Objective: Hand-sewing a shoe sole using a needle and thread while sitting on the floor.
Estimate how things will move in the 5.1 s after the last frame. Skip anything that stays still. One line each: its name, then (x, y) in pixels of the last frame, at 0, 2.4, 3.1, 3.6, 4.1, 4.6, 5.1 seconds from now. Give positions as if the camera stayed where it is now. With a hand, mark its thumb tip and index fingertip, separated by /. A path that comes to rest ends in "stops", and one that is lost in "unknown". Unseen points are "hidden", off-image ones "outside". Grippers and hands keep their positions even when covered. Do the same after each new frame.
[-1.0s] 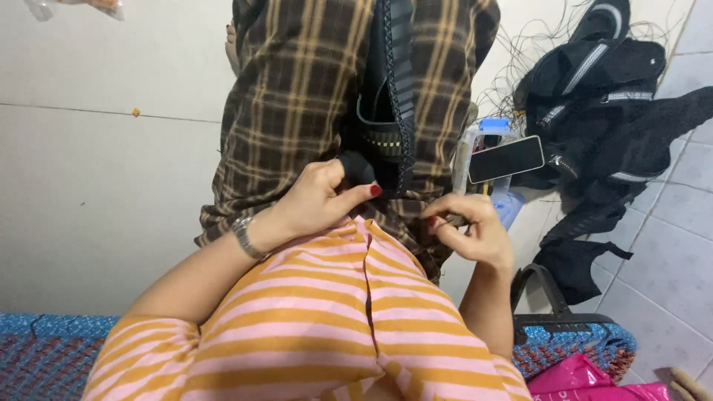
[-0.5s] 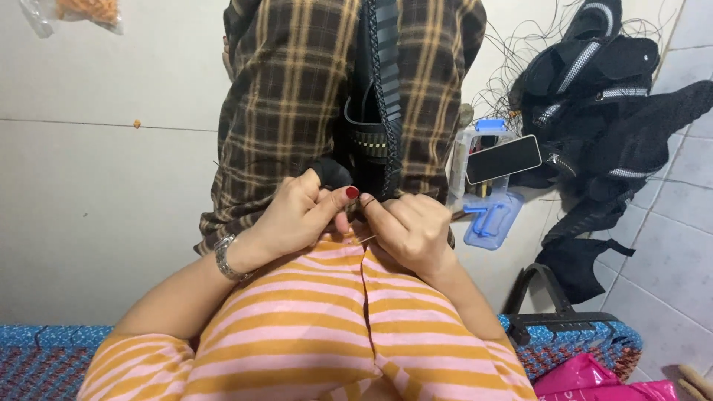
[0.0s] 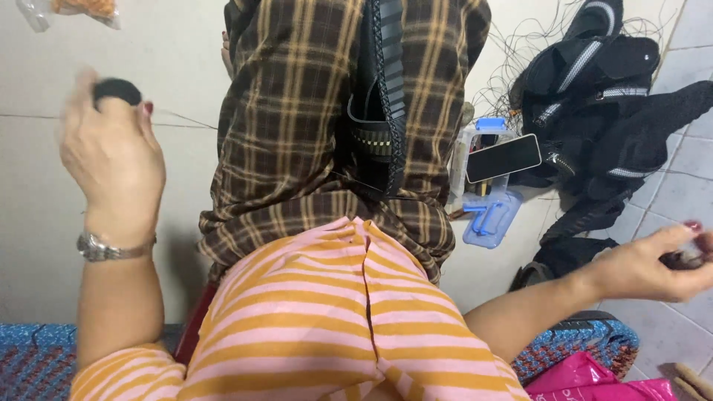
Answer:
wooden-handled sewing awl: (680, 261) (400, 201) (424, 206) (394, 200) (384, 198) (387, 200) (453, 249)
black sewing thread: (189, 120) (183, 132) hidden hidden hidden (365, 197) (373, 205)
left hand: (155, 100)/(138, 114) (111, 106)/(89, 95) (378, 192)/(377, 140) (378, 200)/(373, 142) (375, 206)/(361, 145) (354, 202)/(358, 192) (363, 206)/(373, 182)
right hand: (682, 231)/(693, 230) (424, 224)/(404, 189) (426, 224)/(405, 184) (417, 216)/(392, 194) (399, 213)/(393, 193) (405, 211)/(398, 198) (422, 252)/(422, 224)

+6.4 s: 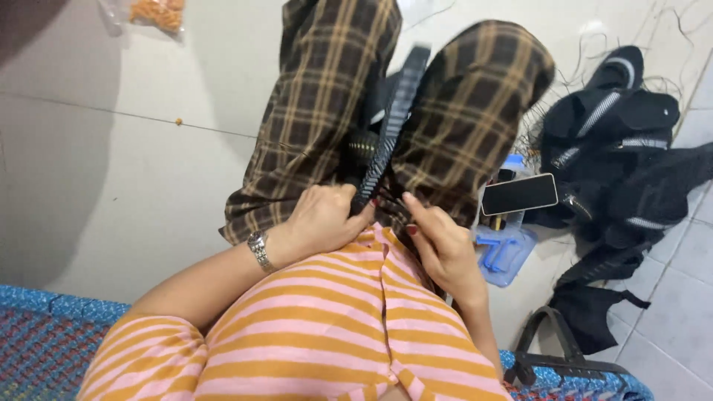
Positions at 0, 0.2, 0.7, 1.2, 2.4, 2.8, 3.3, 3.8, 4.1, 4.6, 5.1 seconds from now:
black sandal with ridged sole: (388, 128) (384, 136) (385, 135) (384, 139) (384, 138) (379, 140) (378, 138) (380, 137) (377, 138) (377, 141) (374, 135)
wooden-handled sewing awl: (399, 208) (375, 209) (371, 207) hidden (373, 208) hidden hidden hidden hidden hidden hidden
left hand: (376, 211)/(346, 209) (368, 214)/(343, 211) (363, 212)/(345, 209) (362, 216)/(342, 213) (360, 217)/(345, 211) (358, 216)/(343, 211) (357, 215)/(342, 210) (358, 220)/(343, 211) (357, 216)/(343, 208) stops
right hand: (413, 229)/(404, 199) (393, 227)/(375, 199) (388, 221)/(367, 195) (388, 220)/(366, 195) (388, 225)/(366, 199) (379, 219)/(360, 199) (378, 220)/(360, 198) (380, 225)/(361, 201) (372, 216)/(357, 194) (365, 212)/(357, 198) (363, 209)/(360, 193)

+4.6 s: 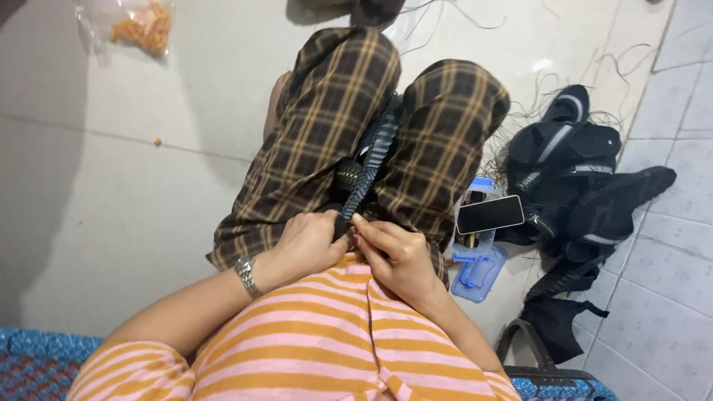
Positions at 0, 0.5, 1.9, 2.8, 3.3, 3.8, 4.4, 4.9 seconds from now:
left hand: (346, 239)/(330, 233) (344, 239)/(323, 232) (275, 227)/(274, 232) (268, 229)/(274, 221) (279, 221)/(284, 213) (279, 229)/(285, 222) stops
right hand: (358, 238)/(350, 225) (356, 236)/(353, 220) (363, 237)/(358, 217) (363, 233)/(358, 212) (362, 234)/(357, 215) stops

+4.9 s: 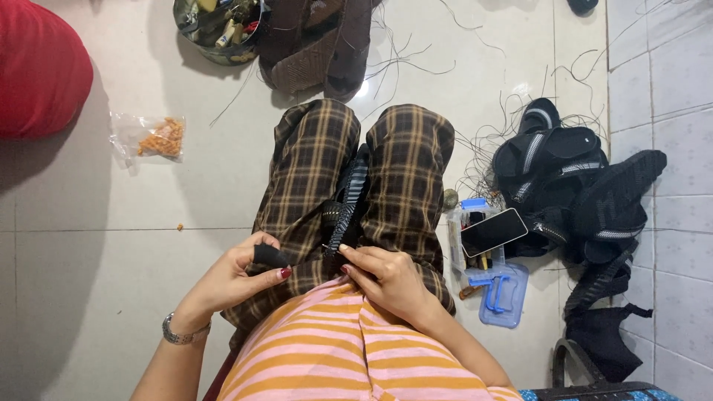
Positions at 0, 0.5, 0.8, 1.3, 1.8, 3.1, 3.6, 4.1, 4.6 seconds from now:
left hand: (284, 276)/(289, 272) (285, 278)/(290, 272) (285, 279)/(289, 275) (286, 278)/(288, 274) (272, 261)/(267, 248) (300, 271)/(309, 258) (299, 265)/(306, 252) (295, 265)/(304, 253) (284, 268)/(292, 256)

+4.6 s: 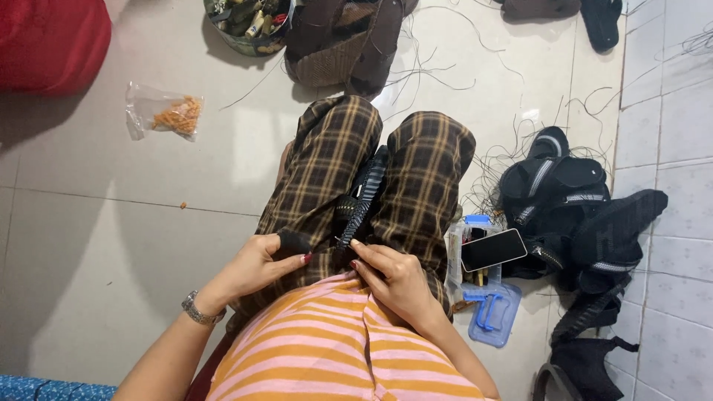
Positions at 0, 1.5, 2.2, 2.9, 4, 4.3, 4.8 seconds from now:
wooden-handled sewing awl: (346, 243) (355, 255) (353, 253) (388, 269) (366, 281) (375, 293) (378, 294)
black sewing thread: (323, 247) (337, 250) (342, 256) (348, 261) (345, 269) stops
left hand: (289, 261)/(298, 250) (332, 265)/(335, 250) (342, 263)/(331, 255) (329, 248)/(320, 244) (340, 261)/(337, 229) (337, 264)/(347, 236) (333, 262)/(341, 236)
right hand: (357, 264)/(350, 246) (357, 264)/(351, 245) (362, 269)/(352, 249) (367, 268)/(364, 264) (351, 281)/(342, 271) (360, 298)/(354, 291) (362, 294)/(350, 281)

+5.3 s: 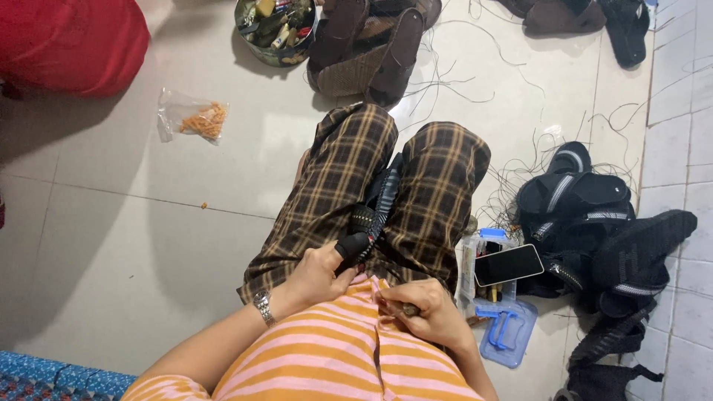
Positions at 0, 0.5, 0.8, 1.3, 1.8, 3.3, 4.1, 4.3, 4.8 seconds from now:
wooden-handled sewing awl: (407, 309) (427, 316) (445, 326) (471, 336) (622, 367) (403, 263) (393, 264) (390, 260) (384, 256)
black sewing thread: (373, 282) (385, 288) (393, 296) (405, 301) hidden (366, 252) (263, 173) (274, 177) hidden
left hand: (350, 269)/(366, 240) (353, 273)/(368, 246) (353, 275)/(369, 248) (355, 276)/(372, 246) (346, 268)/(355, 241) (354, 254)/(360, 245) (258, 194)/(266, 196) (264, 195)/(272, 196) (253, 203)/(232, 177)
right hand: (386, 308)/(380, 297) (408, 318)/(401, 303) (421, 329)/(416, 319) (445, 341)/(437, 330) (599, 350)/(607, 333) (381, 264)/(374, 252) (374, 262)/(371, 262) (373, 259)/(370, 261) (365, 257)/(366, 254)

